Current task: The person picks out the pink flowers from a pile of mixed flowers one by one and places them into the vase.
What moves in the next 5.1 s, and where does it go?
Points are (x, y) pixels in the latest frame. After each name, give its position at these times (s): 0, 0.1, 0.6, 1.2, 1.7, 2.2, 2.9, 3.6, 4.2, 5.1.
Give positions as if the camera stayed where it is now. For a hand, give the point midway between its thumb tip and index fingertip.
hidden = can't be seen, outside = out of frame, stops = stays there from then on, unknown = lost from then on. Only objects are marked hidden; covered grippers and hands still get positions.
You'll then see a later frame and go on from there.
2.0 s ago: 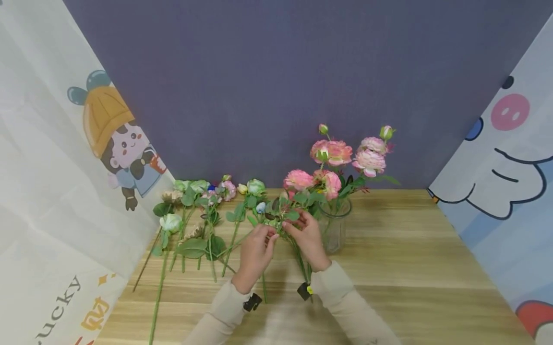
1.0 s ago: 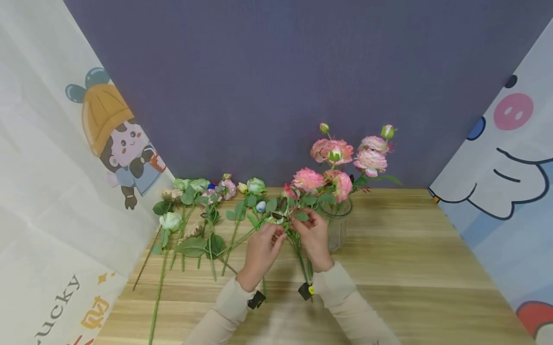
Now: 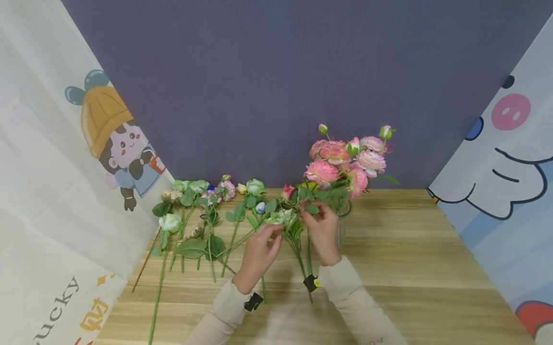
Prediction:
coral-pink peony sprig: (328, 190) (332, 188) (352, 183) (383, 178) (402, 177) (413, 174) (425, 172) (432, 171) (440, 171) (418, 179)
left hand: (284, 234) (283, 235) (275, 235) (261, 234) (252, 235) (240, 234) (220, 233) (211, 241) (207, 248) (217, 242)
right hand: (306, 209) (309, 208) (329, 199) (355, 190) (371, 184) (381, 181) (394, 177) (404, 175) (412, 175) (390, 186)

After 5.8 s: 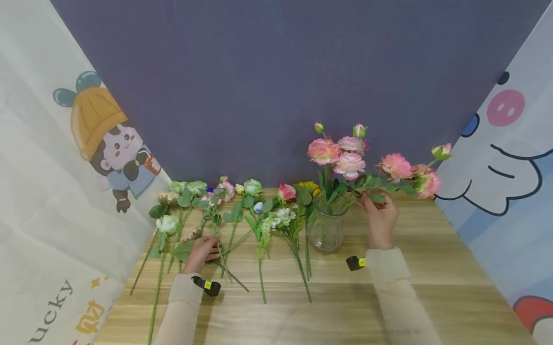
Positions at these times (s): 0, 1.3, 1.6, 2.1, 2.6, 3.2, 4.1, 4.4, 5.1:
coral-pink peony sprig: (392, 183) (379, 188) (372, 187) stops
light pink peony sprig: (215, 205) (221, 206) (225, 205) (228, 206) (228, 203) (231, 194) (259, 189) (278, 189) (298, 194)
left hand: (216, 239) (225, 240) (226, 238) (230, 238) (231, 238) (237, 233) (258, 238) (272, 241) (292, 247)
right hand: (370, 194) (358, 199) (354, 200) (353, 202) (358, 206) (347, 224) (313, 233) (300, 231) (298, 228)

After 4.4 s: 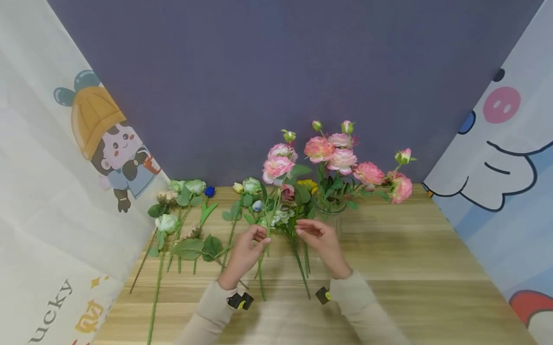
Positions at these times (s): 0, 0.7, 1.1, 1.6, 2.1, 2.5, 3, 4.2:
light pink peony sprig: (276, 187) (297, 192) (300, 193) (301, 195) (316, 188) (341, 173) (378, 156) (405, 145)
left hand: (271, 239) (291, 245) (295, 247) (296, 248) (294, 244) (273, 235) (249, 231) (243, 234)
right hand: (299, 229) (297, 226) (299, 226) (299, 227) (311, 220) (330, 207) (359, 186) (384, 169)

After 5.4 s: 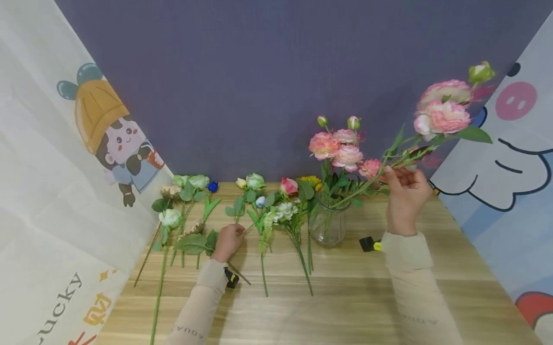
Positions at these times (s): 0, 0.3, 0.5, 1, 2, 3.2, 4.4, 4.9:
light pink peony sprig: (421, 143) (406, 147) (395, 152) (374, 162) (357, 174) (356, 182) (370, 181) (370, 181)
single pink rose: (273, 200) (273, 200) (273, 200) (269, 200) (265, 202) (268, 195) (271, 182) (280, 171)
left hand: (245, 235) (244, 236) (245, 238) (247, 239) (254, 245) (257, 241) (262, 233) (271, 229)
right hand: (396, 168) (385, 174) (378, 176) (362, 185) (345, 200) (341, 206) (353, 219) (314, 228)

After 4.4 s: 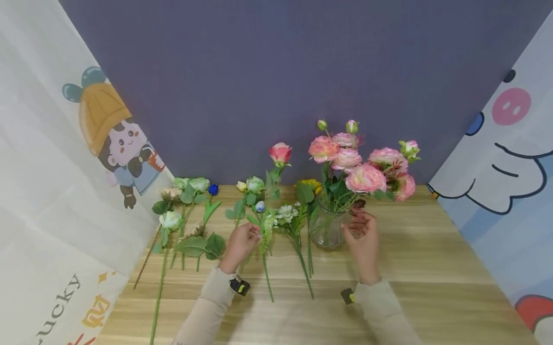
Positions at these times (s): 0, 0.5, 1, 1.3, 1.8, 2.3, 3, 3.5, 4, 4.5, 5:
single pink rose: (272, 184) (282, 174) (305, 174) (316, 173) (327, 169) (351, 157) (378, 145) (399, 139) (411, 142) (420, 149) (398, 169)
left hand: (262, 235) (272, 231) (290, 237) (299, 236) (310, 232) (311, 216) (337, 207) stops
right hand: (353, 221) (315, 230) (303, 212) (311, 206) (322, 201) (343, 187) (360, 175) (375, 170) (385, 168) (388, 172) (371, 192)

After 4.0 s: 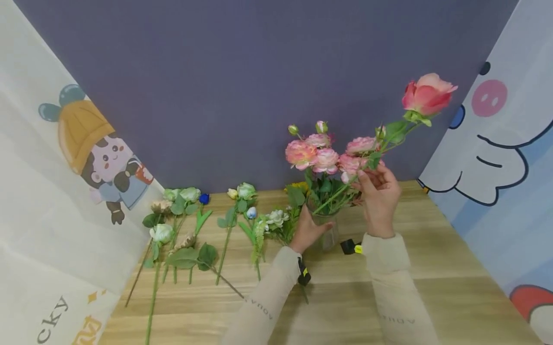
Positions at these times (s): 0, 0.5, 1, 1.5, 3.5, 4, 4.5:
single pink rose: (393, 140) (402, 147) (382, 168) (356, 179) (306, 199) stops
left hand: (327, 209) (326, 208) (327, 207) (327, 207) (331, 218) (317, 203) unknown
right hand: (368, 169) (371, 172) (356, 192) (340, 204) (317, 211) (315, 210) (320, 213)

